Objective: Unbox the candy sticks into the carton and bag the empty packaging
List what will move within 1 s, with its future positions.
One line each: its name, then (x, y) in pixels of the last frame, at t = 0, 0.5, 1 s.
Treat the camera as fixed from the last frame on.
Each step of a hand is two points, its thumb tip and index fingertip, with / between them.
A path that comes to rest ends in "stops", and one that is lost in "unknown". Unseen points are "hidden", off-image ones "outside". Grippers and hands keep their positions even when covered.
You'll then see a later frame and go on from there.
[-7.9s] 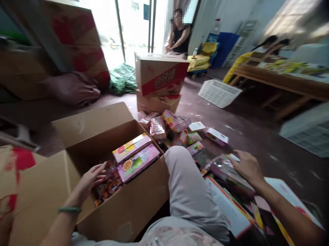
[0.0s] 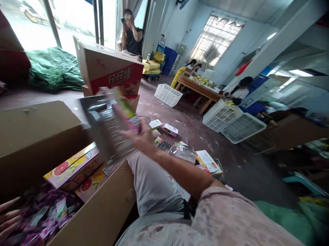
purple passion fruit candy box: (111, 124) (182, 157) hidden
yellow-pink grapefruit candy box: (75, 166) (75, 166) (83, 162)
right hand: (121, 131)/(132, 124) (194, 145)/(197, 140) (90, 166)/(84, 163)

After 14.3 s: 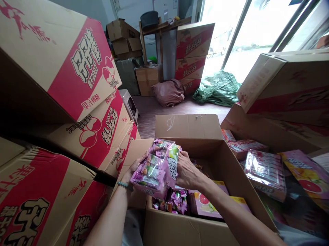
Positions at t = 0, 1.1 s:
purple passion fruit candy box: (157, 167) (167, 168)

